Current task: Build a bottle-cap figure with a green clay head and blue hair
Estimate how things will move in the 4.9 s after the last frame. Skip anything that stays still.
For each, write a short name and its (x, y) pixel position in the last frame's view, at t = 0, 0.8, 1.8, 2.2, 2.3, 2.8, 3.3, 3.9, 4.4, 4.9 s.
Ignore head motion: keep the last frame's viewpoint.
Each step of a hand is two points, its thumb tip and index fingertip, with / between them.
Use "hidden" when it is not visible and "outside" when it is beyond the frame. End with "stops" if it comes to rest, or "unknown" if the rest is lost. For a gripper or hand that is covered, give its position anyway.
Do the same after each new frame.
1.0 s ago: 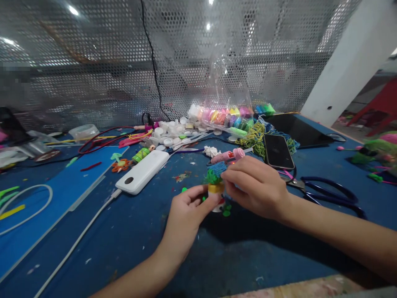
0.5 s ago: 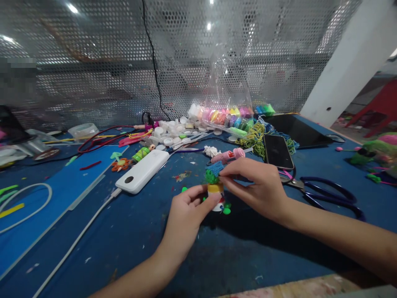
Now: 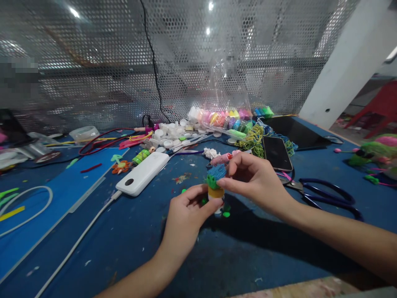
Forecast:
bottle-cap figure with green clay head and blue hair: (216, 191) (183, 180) (191, 189) (189, 188) (189, 187) (189, 187) (180, 174) (197, 191) (201, 193) (211, 208)
pink hot glue gun: (228, 157) (232, 162) (247, 186) (249, 186) (248, 186) (249, 189) (234, 164) stops
short blue yarn strand: hidden hidden hidden hidden hidden hidden hidden hidden (234, 158) (230, 192)
left hand: (223, 199)/(219, 189) (184, 185)/(184, 175) (191, 194)/(193, 184) (189, 193)/(190, 182) (189, 193)/(190, 182) (192, 193)/(189, 182) (178, 173)/(190, 173) (193, 195)/(199, 186) (207, 199)/(204, 188) (212, 219)/(215, 199)
right hand: (217, 182)/(233, 178) (250, 167)/(255, 157) (239, 196)/(222, 184) (240, 196)/(225, 188) (240, 196)/(223, 183) (243, 197)/(243, 201) (236, 171)/(233, 164) (205, 189)/(211, 189) (233, 164)/(238, 168) (242, 193)/(232, 195)

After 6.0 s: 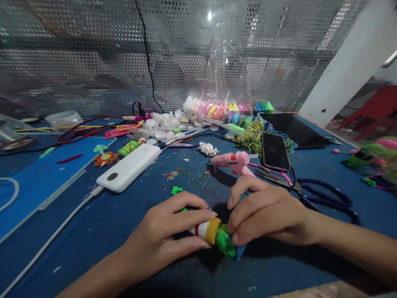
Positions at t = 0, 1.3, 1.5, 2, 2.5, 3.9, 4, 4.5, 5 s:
bottle-cap figure with green clay head and blue hair: (215, 233) (211, 227) (212, 226) (214, 235) (217, 238) (215, 232) (214, 231) (192, 199) (197, 199)
left hand: (212, 240)/(221, 220) (202, 236)/(212, 213) (202, 233)/(213, 213) (204, 241)/(217, 221) (208, 246)/(223, 227) (208, 242)/(220, 221) (208, 241)/(217, 217) (186, 194)/(206, 194) (192, 200)/(204, 191)
right hand: (252, 235)/(235, 249) (251, 205)/(249, 196) (243, 233)/(237, 228) (279, 166)/(286, 165) (241, 233)/(228, 238) (243, 231)/(227, 235) (247, 216)/(237, 210) (222, 213)/(221, 209) (219, 208)/(222, 215)

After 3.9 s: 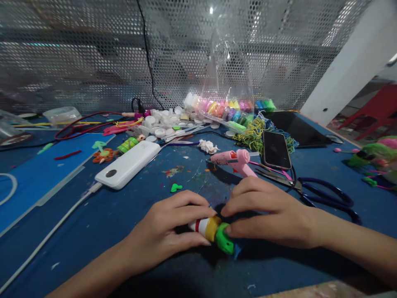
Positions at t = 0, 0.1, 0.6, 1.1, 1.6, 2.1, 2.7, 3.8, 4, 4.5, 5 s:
bottle-cap figure with green clay head and blue hair: (214, 230) (213, 229) (191, 197) (197, 197) (197, 196) (206, 208) (204, 217) (208, 219) stops
short blue yarn strand: hidden hidden hidden hidden (238, 164) (231, 195) hidden hidden hidden hidden hidden
left hand: (207, 240)/(219, 219) (207, 240)/(217, 215) (186, 192)/(206, 192) (192, 198)/(203, 189) (201, 205)/(199, 190) (203, 216)/(209, 198) (192, 218)/(218, 211) (197, 226)/(219, 211) (205, 218)/(217, 207) (213, 218)/(215, 205) (212, 216)/(216, 205)
right hand: (243, 230)/(227, 234) (247, 215)/(238, 209) (222, 211)/(221, 207) (219, 206)/(222, 213) (253, 165)/(257, 170) (235, 190)/(238, 186) (243, 222)/(250, 227) (237, 211)/(234, 222) (223, 219)/(215, 223) (232, 225)/(221, 227) (232, 230)/(224, 231)

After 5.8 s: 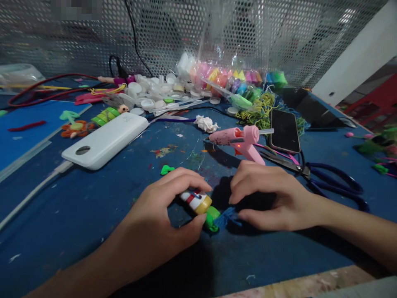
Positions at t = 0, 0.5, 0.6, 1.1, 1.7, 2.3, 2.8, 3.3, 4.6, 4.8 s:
bottle-cap figure with green clay head and blue hair: (203, 207) (203, 210) (202, 210) (201, 210) (199, 206) (203, 201) (208, 199) (208, 198) (207, 204) (205, 208)
pink hot glue gun: (239, 138) (239, 138) (239, 138) (239, 138) (239, 138) (239, 138) (239, 138) (239, 138) (288, 170) (279, 179)
left hand: (198, 208)/(212, 195) (199, 211)/(212, 197) (199, 212)/(213, 200) (199, 211)/(212, 197) (199, 200)/(208, 184) (156, 149)/(163, 141) (196, 190)/(183, 160) (167, 175)/(186, 165) (197, 210)/(208, 210) (193, 209)/(201, 217)
right hand: (238, 219)/(229, 209) (234, 195)/(236, 197) (225, 209)/(222, 214) (224, 220)/(213, 220) (234, 212)/(220, 199) (239, 190)/(233, 186) (233, 189)/(228, 185) (230, 151)/(226, 145) (278, 185)/(267, 194) (273, 193)/(267, 200)

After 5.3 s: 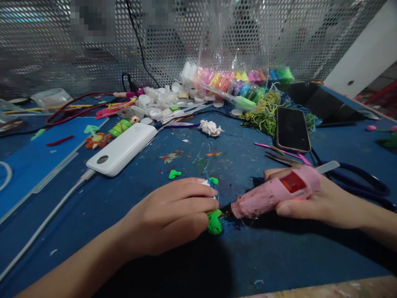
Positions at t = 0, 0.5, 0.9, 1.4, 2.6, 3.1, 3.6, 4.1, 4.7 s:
bottle-cap figure with green clay head and blue hair: (212, 214) (212, 214) (220, 241) (215, 229) (206, 228) (197, 230) (207, 224) (211, 229) (219, 235)
pink hot glue gun: (279, 192) (283, 195) (267, 155) stops
short blue yarn strand: hidden hidden hidden hidden hidden hidden hidden (228, 240) (226, 222)
left hand: (199, 219)/(219, 210) (201, 221)/(224, 210) (219, 247)/(228, 241) (212, 249)/(212, 236) (195, 223)/(214, 215) (199, 236)/(211, 226) (207, 232)/(215, 217) (204, 235)/(218, 230) (204, 225)/(217, 231)
right hand: (270, 211)/(265, 204) (271, 214)/(284, 213) (260, 164)/(251, 155) (275, 234)/(275, 248) (234, 239)/(233, 242) (209, 261)/(212, 267) (225, 254)/(220, 248) (239, 242)/(251, 253) (230, 214)/(218, 210)

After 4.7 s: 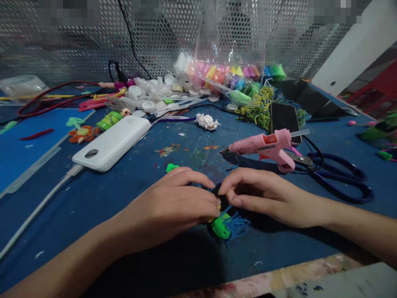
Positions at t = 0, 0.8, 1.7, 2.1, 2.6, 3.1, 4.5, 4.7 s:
bottle-cap figure with green clay head and blue hair: (220, 223) (221, 222) (221, 221) (218, 219) (217, 214) (218, 215) (117, 126) (126, 126)
left hand: (205, 215)/(217, 220) (206, 216)/(225, 215) (201, 212)/(228, 207) (201, 213)/(229, 210) (202, 210)/(230, 213) (199, 211)/(231, 204) (102, 124)/(110, 111) (114, 130)/(128, 112)
right hand: (232, 202)/(219, 199) (230, 204)/(220, 201) (232, 203)/(223, 202) (243, 208)/(230, 195) (347, 103)/(351, 96) (315, 115)/(304, 115) (312, 160)/(327, 158) (179, 195)/(184, 170)

